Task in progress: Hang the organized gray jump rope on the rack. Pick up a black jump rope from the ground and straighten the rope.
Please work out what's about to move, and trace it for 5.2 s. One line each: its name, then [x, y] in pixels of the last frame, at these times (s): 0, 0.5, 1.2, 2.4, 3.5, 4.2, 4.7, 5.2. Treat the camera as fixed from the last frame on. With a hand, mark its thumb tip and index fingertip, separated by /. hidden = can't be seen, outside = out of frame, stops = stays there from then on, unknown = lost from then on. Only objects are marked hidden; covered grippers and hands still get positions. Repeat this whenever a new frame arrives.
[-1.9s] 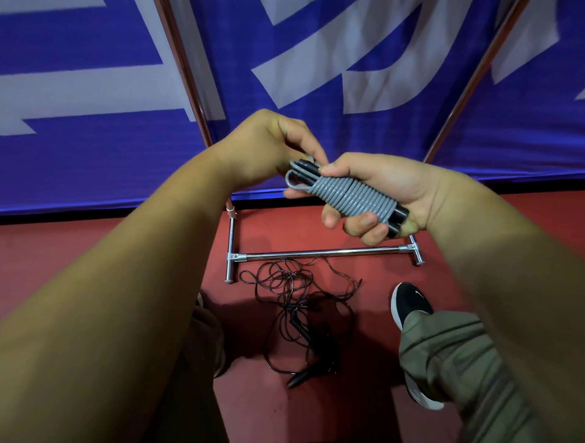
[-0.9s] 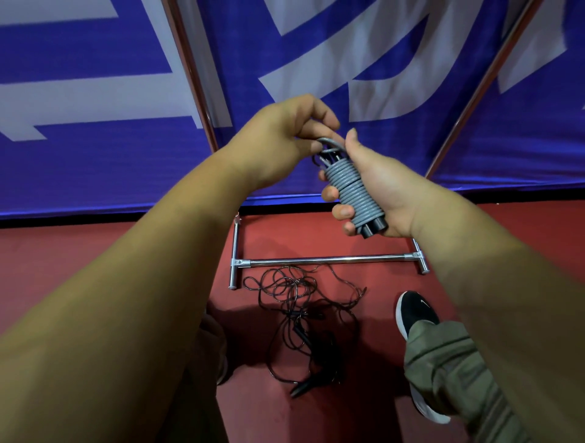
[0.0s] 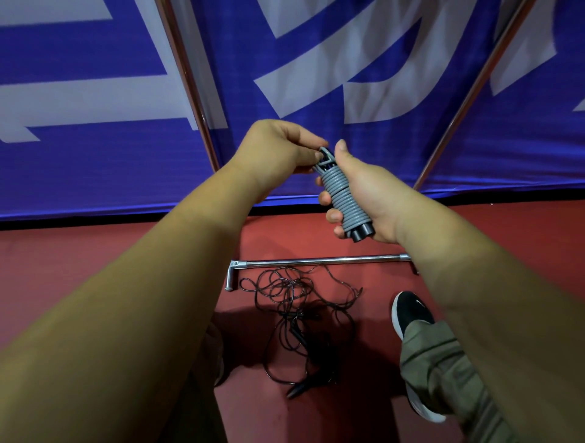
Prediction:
gray jump rope with black handles: [345, 196] [343, 201] [342, 190] [346, 200] [472, 53] outside outside outside
left hand: [312, 161]/[319, 153] [314, 161]/[318, 156] [321, 143]/[324, 144] [342, 152]/[346, 147] outside outside outside outside
right hand: [336, 139]/[314, 185] [335, 143]/[316, 188] [339, 135]/[318, 179] [335, 183]/[348, 180] outside outside outside outside

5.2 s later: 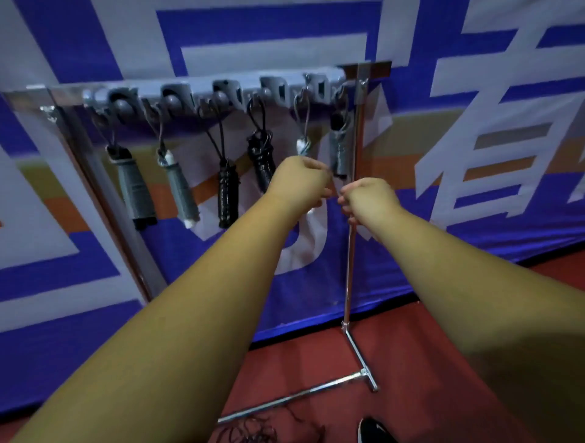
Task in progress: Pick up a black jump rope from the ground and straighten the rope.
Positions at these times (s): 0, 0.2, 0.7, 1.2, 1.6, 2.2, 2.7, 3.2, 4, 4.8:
black jump rope with thin cord: [254, 432] [254, 432] [254, 432] [254, 432] [254, 432] outside outside outside outside [236, 421]
left hand: [319, 183]/[331, 182] [297, 267]/[305, 264] [252, 408]/[257, 406] outside outside outside outside outside [252, 433]/[245, 427] [210, 349]/[218, 350]
right hand: [346, 201]/[338, 202] [316, 273]/[311, 274] [280, 424]/[273, 430] outside outside outside outside outside outside [246, 355]/[248, 360]

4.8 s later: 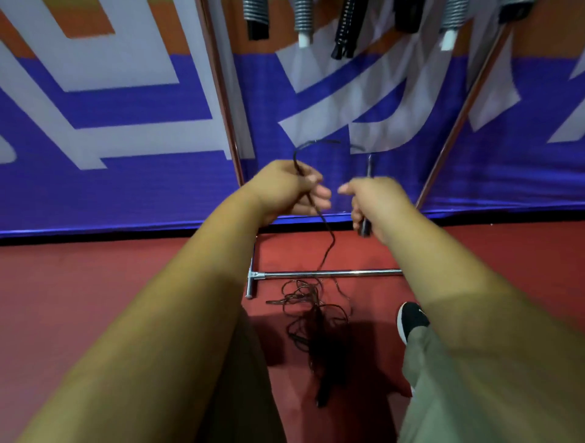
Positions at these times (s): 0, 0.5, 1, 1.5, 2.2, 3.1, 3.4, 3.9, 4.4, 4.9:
black jump rope with thin cord: [329, 242] [309, 228] [324, 236] [322, 224] [318, 232] [323, 232] [344, 241] [320, 242] [327, 244] [317, 242]
left hand: [312, 178]/[318, 182] [278, 152]/[302, 165] [317, 188]/[325, 189] [311, 194]/[330, 186] [286, 156]/[294, 153] [315, 228]/[323, 231] [314, 169]/[321, 178] [305, 232]/[325, 233] [316, 215]/[322, 225] [285, 167]/[295, 173]
right hand: [343, 194]/[344, 199] [320, 173]/[314, 187] [344, 191]/[334, 188] [340, 154]/[334, 158] [317, 209]/[305, 206] [343, 154]/[335, 153] [343, 214]/[326, 211] [342, 171]/[338, 173] [355, 166]/[342, 179] [312, 211]/[304, 217]

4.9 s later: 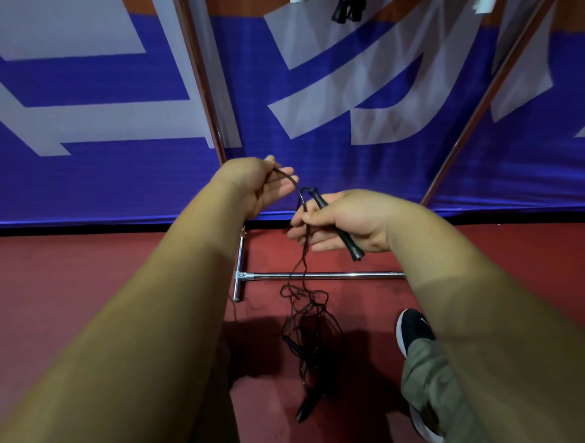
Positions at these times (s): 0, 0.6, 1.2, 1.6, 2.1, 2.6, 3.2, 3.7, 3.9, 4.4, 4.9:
black jump rope with thin cord: [309, 251] [325, 249] [313, 249] [325, 244] [328, 252] [325, 249] [341, 255] [322, 248] [324, 249] [338, 248] [325, 238]
left hand: [272, 160]/[284, 169] [321, 226]/[328, 237] [278, 169]/[295, 170] [316, 240]/[327, 248] [291, 161]/[305, 164] [288, 216]/[314, 210] [328, 174]/[337, 180] [250, 180]/[262, 167] [261, 184]/[272, 188] [313, 197]/[324, 191] [306, 187]/[319, 175]
right hand: [304, 216]/[293, 223] [352, 160]/[339, 163] [319, 208]/[310, 214] [353, 147]/[344, 144] [327, 215]/[309, 221] [335, 171]/[328, 172] [340, 207]/[326, 217] [308, 209]/[288, 210] [306, 202]/[290, 192] [322, 183]/[309, 197] [306, 193]/[310, 202]

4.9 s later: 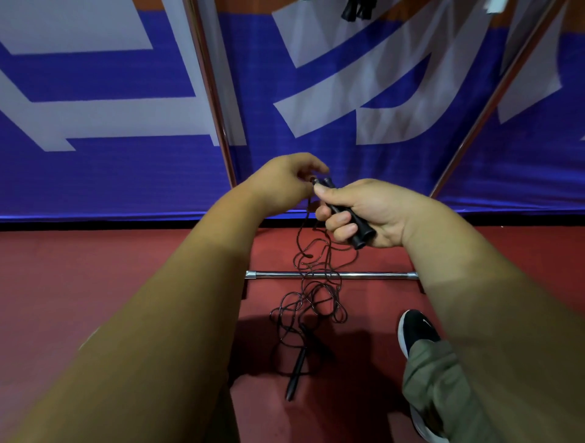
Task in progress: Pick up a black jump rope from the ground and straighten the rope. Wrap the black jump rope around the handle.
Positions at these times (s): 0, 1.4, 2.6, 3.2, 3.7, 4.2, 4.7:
black jump rope with thin cord: [331, 237] [321, 213] [331, 213] [334, 202] [352, 188] [356, 187] [333, 195]
left hand: [311, 186]/[325, 173] [311, 137]/[318, 146] [327, 149]/[328, 138] [297, 125]/[305, 148] [339, 206]/[346, 216] [329, 229]/[330, 239] [301, 182]/[307, 180]
right hand: [313, 191]/[316, 201] [337, 175]/[338, 175] [323, 178]/[323, 181] [325, 153]/[326, 170] [354, 129]/[352, 146] [376, 128]/[372, 142] [330, 171]/[328, 184]

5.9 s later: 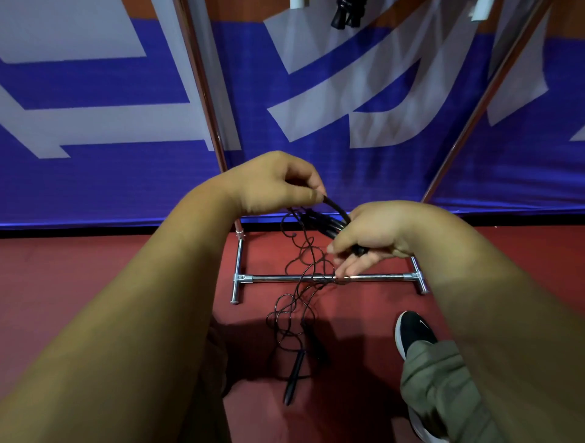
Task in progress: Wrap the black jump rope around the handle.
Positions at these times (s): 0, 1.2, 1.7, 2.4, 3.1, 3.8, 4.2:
black jump rope with thin cord: [322, 233] [324, 238] [326, 235] [320, 203] [321, 196] [319, 207] [325, 203]
left hand: [317, 197]/[322, 197] [341, 209]/[342, 212] [342, 197]/[354, 202] [331, 158]/[336, 171] [326, 159]/[321, 187] [318, 217]/[319, 236] [319, 235]/[323, 239]
right hand: [331, 253]/[334, 254] [334, 244]/[346, 248] [340, 234]/[349, 241] [321, 198]/[325, 199] [340, 199]/[338, 190] [334, 213]/[330, 201] [327, 182]/[323, 182]

